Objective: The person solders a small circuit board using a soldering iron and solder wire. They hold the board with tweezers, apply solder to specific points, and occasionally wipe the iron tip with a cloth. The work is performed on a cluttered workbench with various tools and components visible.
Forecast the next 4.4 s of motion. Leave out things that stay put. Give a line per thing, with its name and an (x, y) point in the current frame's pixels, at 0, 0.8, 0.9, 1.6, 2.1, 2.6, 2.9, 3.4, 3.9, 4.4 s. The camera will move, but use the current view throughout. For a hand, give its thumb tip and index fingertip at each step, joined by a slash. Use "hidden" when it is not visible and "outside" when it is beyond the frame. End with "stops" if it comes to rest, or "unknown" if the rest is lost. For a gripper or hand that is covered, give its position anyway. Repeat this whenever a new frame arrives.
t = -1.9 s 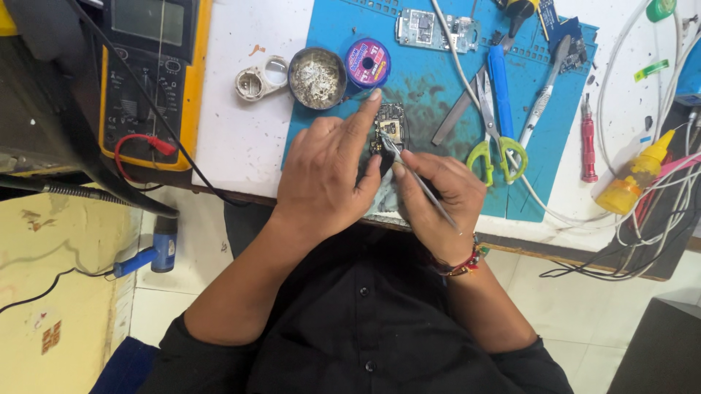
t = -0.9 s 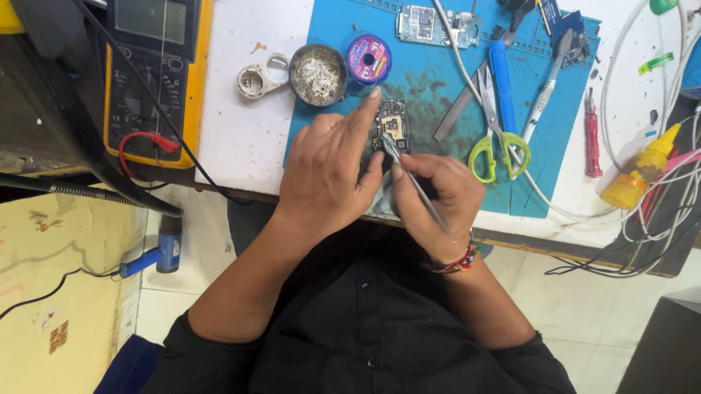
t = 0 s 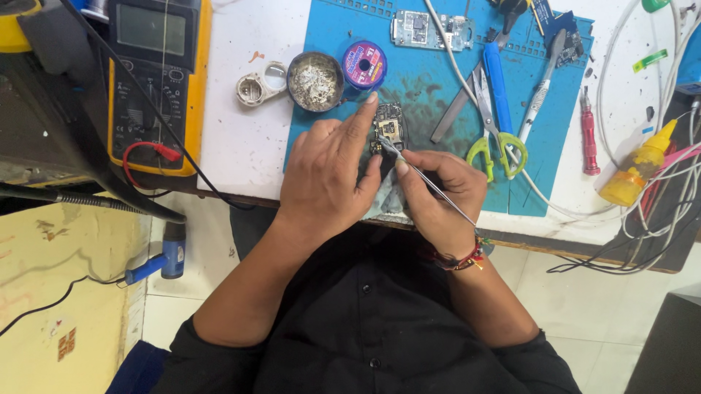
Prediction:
metal tweezers: (432, 185) (453, 195) (475, 198) (510, 183) (465, 184) (442, 175) (442, 173) (452, 183) (441, 176) (441, 181)
stained light blue cloth: (389, 184) (390, 214) (395, 201) (508, 82) (486, 88) stops
left hand: (377, 164)/(371, 94) (377, 183)/(383, 169) (371, 176)/(374, 167) (419, 130)/(426, 72) (405, 172)/(392, 107) (397, 172)/(383, 93) (398, 173)/(382, 94) (394, 169)/(388, 122) (359, 142)/(357, 102) (395, 173)/(383, 99)
right hand: (403, 166)/(406, 153) (463, 176)/(426, 181) (516, 176)/(452, 180) (514, 183)/(520, 160) (442, 166)/(451, 151) (419, 161)/(428, 153) (420, 161)/(428, 154) (426, 168)/(436, 157) (418, 163)/(427, 157) (415, 162)/(421, 155)

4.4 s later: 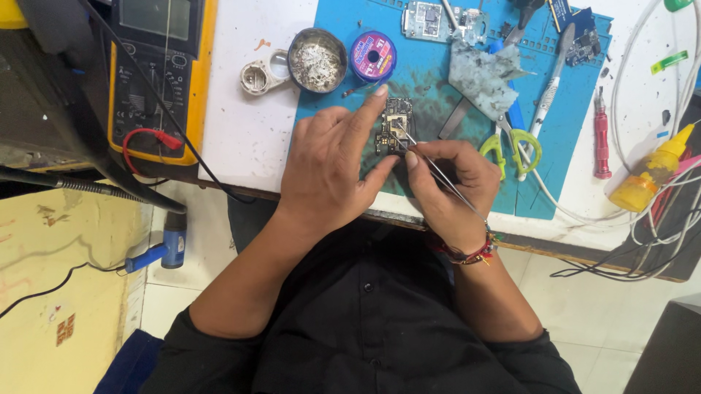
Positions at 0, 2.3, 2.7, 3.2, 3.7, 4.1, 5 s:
metal tweezers: (440, 174) (88, 282) (297, 136) (329, 136) (318, 138) (323, 138) (342, 145)
dark gray soldering iron: hidden outside (495, 227) (484, 241) (471, 186) (424, 159) (445, 215)
left hand: (393, 165)/(381, 87) (112, 280)/(99, 250) (346, 138)/(334, 125) (375, 137)/(366, 127) (365, 136)/(356, 128) (368, 137)/(359, 127) (381, 141)/(371, 135)
right hand: (414, 154)/(420, 147) outside (479, 201)/(489, 193) (470, 219)/(473, 210) (440, 195)/(456, 170) (404, 165)/(407, 126) (419, 189)/(432, 185)

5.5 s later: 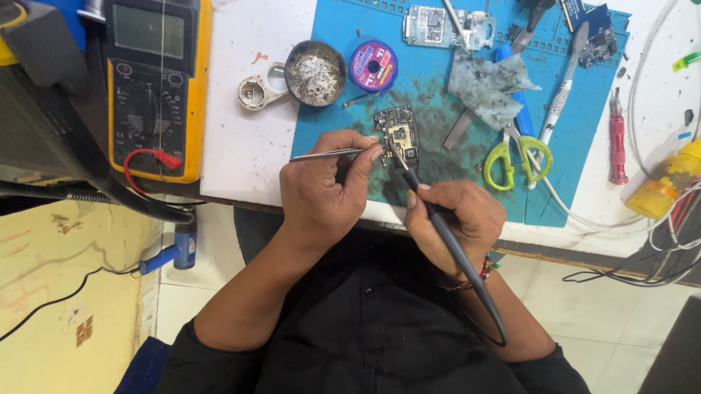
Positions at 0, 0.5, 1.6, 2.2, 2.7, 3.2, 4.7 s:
metal tweezers: (335, 153) (335, 152) (300, 151) (326, 147) stops
dark gray soldering iron: (440, 224) (441, 225) (416, 172) (447, 196) (450, 204) stops
left hand: (376, 147)/(365, 140) (376, 147)/(365, 140) (354, 144)/(341, 131) (366, 141)/(357, 136) stops
right hand: (413, 195)/(425, 190) (414, 194)/(425, 189) (374, 160)/(411, 113) (413, 161)/(426, 152) (405, 164)/(419, 161) stops

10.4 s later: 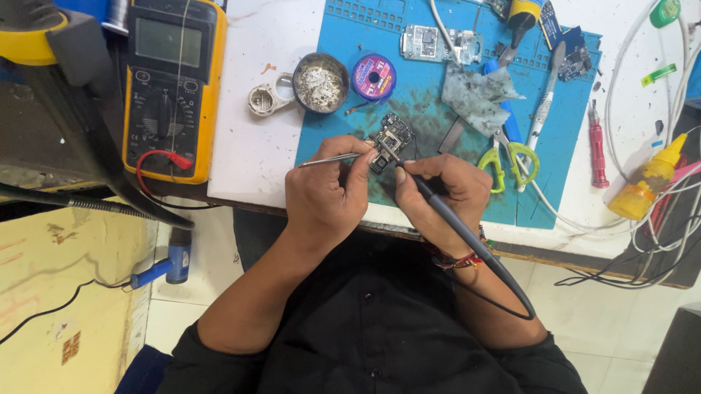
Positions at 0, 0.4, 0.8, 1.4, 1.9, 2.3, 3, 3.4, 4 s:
small circuit board: (389, 141) (390, 140) (391, 147) (387, 153) (388, 156) (389, 153) (379, 144) stops
metal tweezers: (335, 159) (336, 159) (297, 156) (296, 159) (299, 161) (299, 164) (322, 158) (331, 161) (331, 162)
dark gray soldering iron: (445, 212) (445, 213) (416, 176) (410, 190) (414, 206) (408, 185) (444, 205) (454, 219) (454, 217)
left hand: (372, 154)/(362, 148) (372, 152)/(362, 146) (342, 152)/(328, 141) (338, 155)/(324, 141) (342, 157)/(328, 144) (344, 158)/(329, 145) (365, 152)/(356, 147) stops
right hand: (402, 171)/(411, 165) (403, 172)/(411, 166) (372, 177)/(421, 124) (393, 177)/(407, 139) (406, 187)/(406, 157) (364, 173)/(416, 127) (419, 178)/(428, 149) (407, 184)/(416, 180) (407, 182)/(415, 177)

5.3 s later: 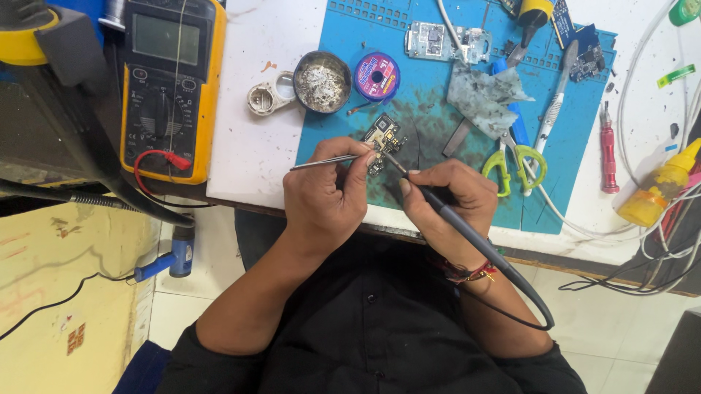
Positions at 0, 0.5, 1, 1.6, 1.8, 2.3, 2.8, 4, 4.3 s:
dark gray soldering iron: (456, 220) (456, 221) (473, 203) (459, 219) (458, 219) (457, 220) (456, 222) stops
right hand: (406, 183)/(415, 178) (409, 181)/(417, 176) (420, 167)/(429, 155) (408, 176)/(420, 174) (409, 176)/(421, 174) (407, 179)/(418, 175) stops

